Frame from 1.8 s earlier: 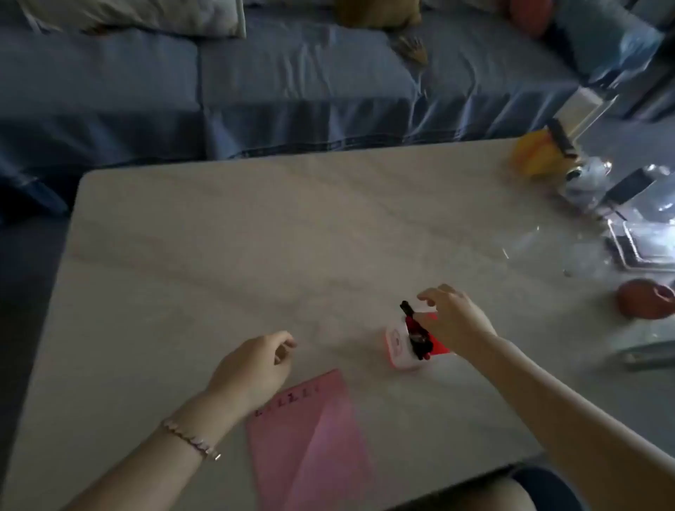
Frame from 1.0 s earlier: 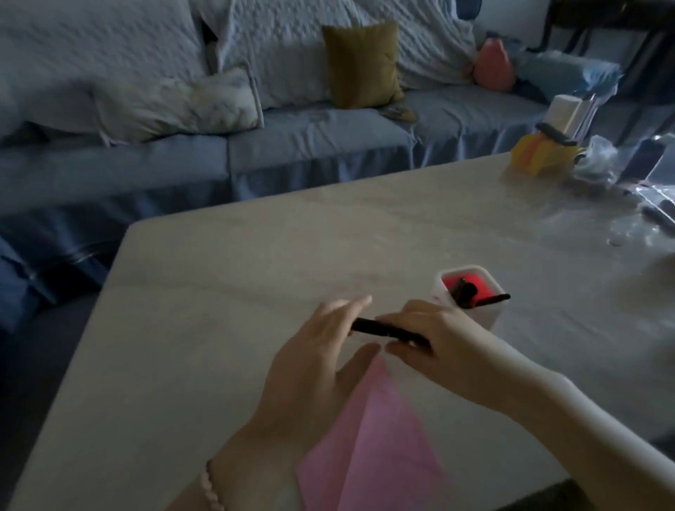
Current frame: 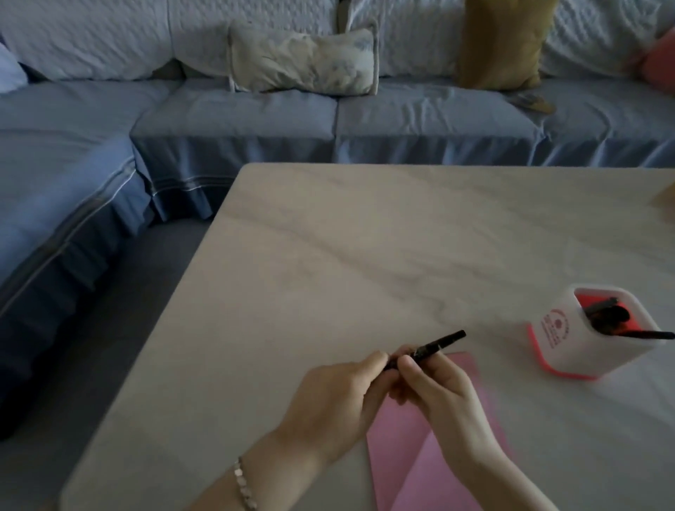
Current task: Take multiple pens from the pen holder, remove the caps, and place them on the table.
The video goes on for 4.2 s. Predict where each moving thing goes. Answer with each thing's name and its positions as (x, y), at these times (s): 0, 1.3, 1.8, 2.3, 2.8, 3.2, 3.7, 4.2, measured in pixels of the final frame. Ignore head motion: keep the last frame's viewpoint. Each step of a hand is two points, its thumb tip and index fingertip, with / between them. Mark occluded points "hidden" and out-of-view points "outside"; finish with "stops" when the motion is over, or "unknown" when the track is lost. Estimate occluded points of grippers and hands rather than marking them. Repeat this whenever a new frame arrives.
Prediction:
black twin-tip marker with white label: (422, 352) (322, 323) stops
slim gray pen: hidden hidden hidden (494, 325) (451, 349) (447, 353) (373, 311) (354, 313)
small gray pen cap: hidden hidden hidden hidden hidden hidden (298, 365) (324, 328)
left hand: (399, 377)/(398, 365) (360, 332)/(362, 327) (394, 343)/(396, 341) (446, 354)/(447, 317) (414, 364)/(424, 359) (411, 378)/(415, 372) (306, 368)/(313, 341) (330, 330)/(327, 326)
right hand: (397, 358)/(386, 364) (582, 350)/(575, 338) (588, 297)/(590, 293) (507, 311)/(492, 307) (422, 348)/(411, 348) (416, 354)/(410, 353) (368, 308)/(368, 308) (366, 320)/(372, 315)

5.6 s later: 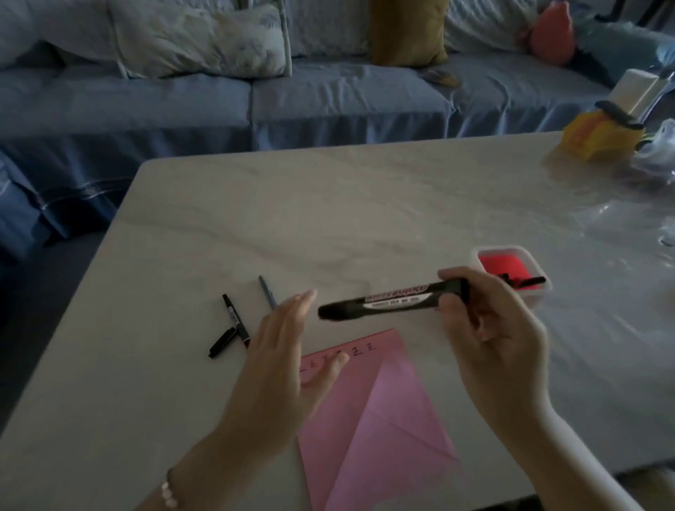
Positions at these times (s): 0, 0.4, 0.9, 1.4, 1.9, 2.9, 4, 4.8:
thick black whiteboard marker: (395, 300) (361, 354) (351, 367) (368, 332) (307, 301) (313, 299) stops
wide black marker cap: hidden hidden hidden (272, 384) (212, 385) (321, 318) (301, 316) (301, 316)
black twin-tip marker with silver rings: hidden hidden hidden hidden hidden hidden (353, 333) (352, 351)
left hand: (345, 351)/(319, 294) (335, 377)/(349, 367) (342, 393)/(350, 362) (297, 369)/(293, 337) (230, 381)/(223, 371) (326, 320)/(332, 309) (329, 358)/(343, 335) (354, 370)/(363, 337)
right hand: (444, 293)/(433, 274) (322, 351)/(327, 391) (323, 361)/(328, 385) (351, 320)/(347, 347) (302, 296)/(312, 301) (441, 278)/(440, 265) (384, 312)/(379, 316) (342, 357)/(334, 353)

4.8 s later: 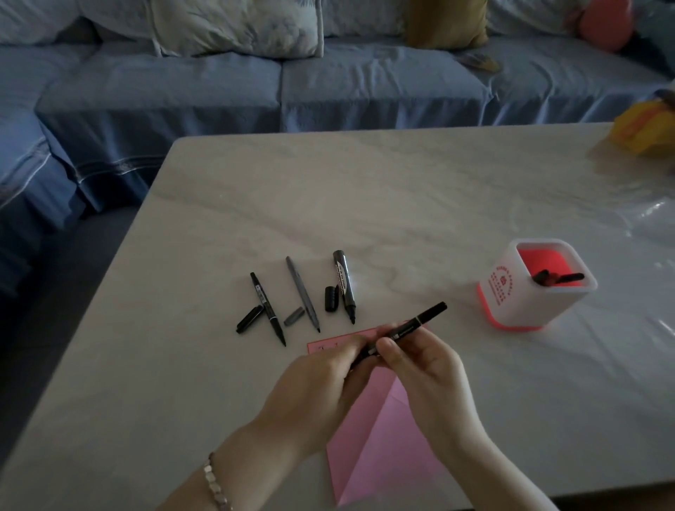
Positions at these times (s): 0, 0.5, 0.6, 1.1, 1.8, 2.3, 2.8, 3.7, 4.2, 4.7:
black twin-tip marker with silver rings: (399, 333) (399, 281) (385, 277) (395, 280) stops
black pen cap: hidden (298, 341) (299, 337) (369, 287) (382, 311) stops
slim black twin-tip marker: hidden hidden hidden hidden (557, 269) (394, 319) (403, 341) (443, 280) (428, 285) (428, 285)
black pen cap: hidden hidden hidden hidden hidden hidden hidden (319, 347) (383, 306) (431, 300)
left hand: (391, 354)/(398, 322) (311, 341)/(320, 332) (307, 338)/(313, 329) (368, 280)/(369, 280) (364, 310)/(372, 299) (367, 341)/(375, 336) (376, 357)/(366, 372) (326, 351)/(337, 329) (389, 306)/(392, 296) (432, 298)/(434, 293)
right hand: (375, 341)/(367, 336) (387, 271)/(391, 266) (374, 268)/(379, 269) (410, 291)/(409, 292) (536, 264)/(536, 255) (410, 306)/(396, 310) (372, 346)/(363, 345) (434, 270)/(432, 276) (443, 289)/(444, 285) (531, 272)/(550, 270)

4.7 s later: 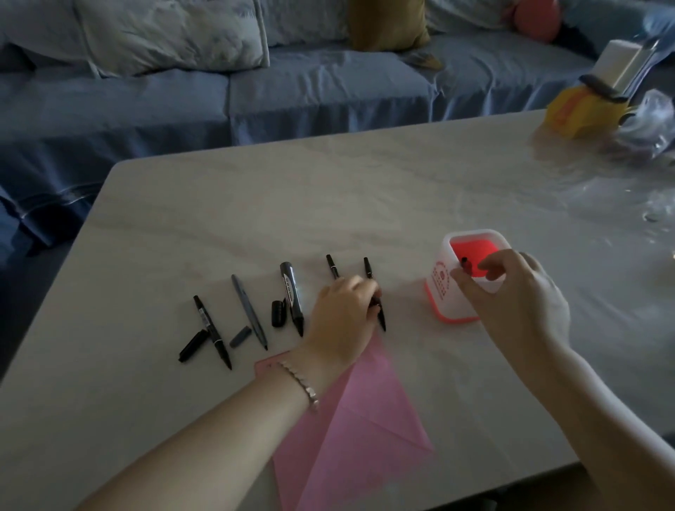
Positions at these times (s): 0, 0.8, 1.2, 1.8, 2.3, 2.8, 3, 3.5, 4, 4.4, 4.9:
black pen cap: (374, 302) (365, 304) stops
red twin-tip marker: (469, 266) (295, 332) (299, 352) (312, 357) (334, 354) (421, 319) (421, 307) (428, 323) stops
red pen cap: hidden hidden hidden hidden hidden (281, 372) (307, 377) (421, 312) (407, 319) stops
black twin-tip marker with white lettering: hidden (468, 272) (468, 272) (468, 272) (468, 272) (468, 272) (468, 272) (468, 272) (472, 264) (363, 307) (319, 385)
left hand: (373, 301)/(376, 295) (289, 352)/(295, 330) (281, 370)/(292, 363) (286, 389)/(294, 389) (307, 386)/(332, 364) (282, 368)/(293, 342) (312, 376)/(317, 346) (422, 316)/(414, 314) (387, 311)/(399, 288) (317, 350)/(305, 300) (288, 412)/(300, 412)
right hand: (458, 265)/(478, 261) (339, 299)/(328, 299) (323, 341)/(315, 325) (286, 377)/(277, 386) (311, 370)/(294, 368) (419, 318)/(419, 330) (422, 312)/(429, 320) (488, 302)/(489, 282) (467, 267)/(463, 257) (391, 290)/(377, 291) (275, 385)/(281, 410)

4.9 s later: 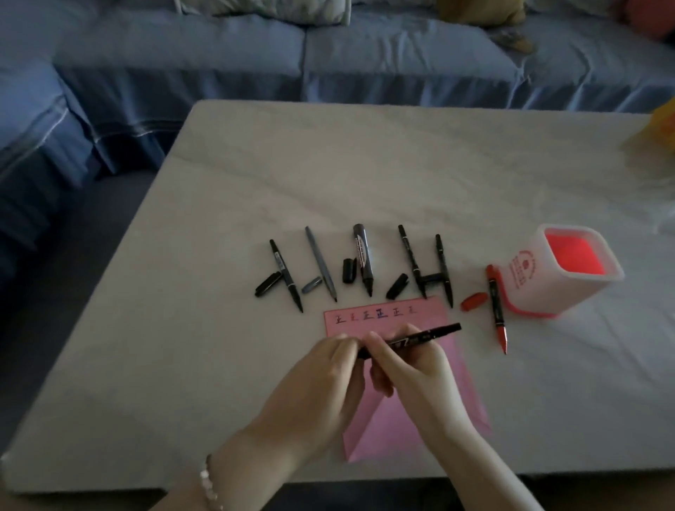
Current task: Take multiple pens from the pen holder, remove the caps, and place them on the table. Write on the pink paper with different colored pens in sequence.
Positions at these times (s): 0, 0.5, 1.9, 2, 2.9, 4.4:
black twin-tip marker with white lettering: (410, 340) (405, 357) (388, 319) (386, 315) (386, 324) (385, 325)
left hand: (376, 358)/(381, 361) (384, 379)/(379, 380) (346, 422)/(348, 391) (348, 411)/(347, 379) stops
right hand: (366, 332)/(370, 355) (360, 339)/(381, 369) (348, 300)/(349, 311) (346, 295)/(353, 317) (351, 307)/(355, 333) (351, 310)/(351, 331)

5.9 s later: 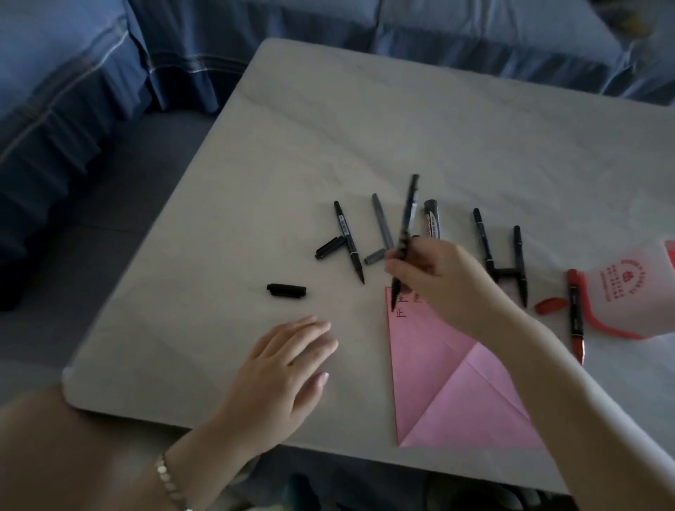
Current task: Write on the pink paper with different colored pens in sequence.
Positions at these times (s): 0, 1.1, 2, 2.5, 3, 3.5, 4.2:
black twin-tip marker with white label: (350, 242) (398, 240) (483, 319) stops
black twin-tip marker with white lettering: (404, 241) (313, 263) stops
left hand: (326, 370)/(334, 344) (323, 376)/(328, 349) (415, 409)/(419, 370) stops
right hand: (383, 258)/(382, 264) (393, 247)/(386, 247) (441, 280)/(437, 302) (445, 290)/(444, 318) (440, 291)/(438, 317) (440, 292)/(437, 317) (438, 295)/(441, 321)

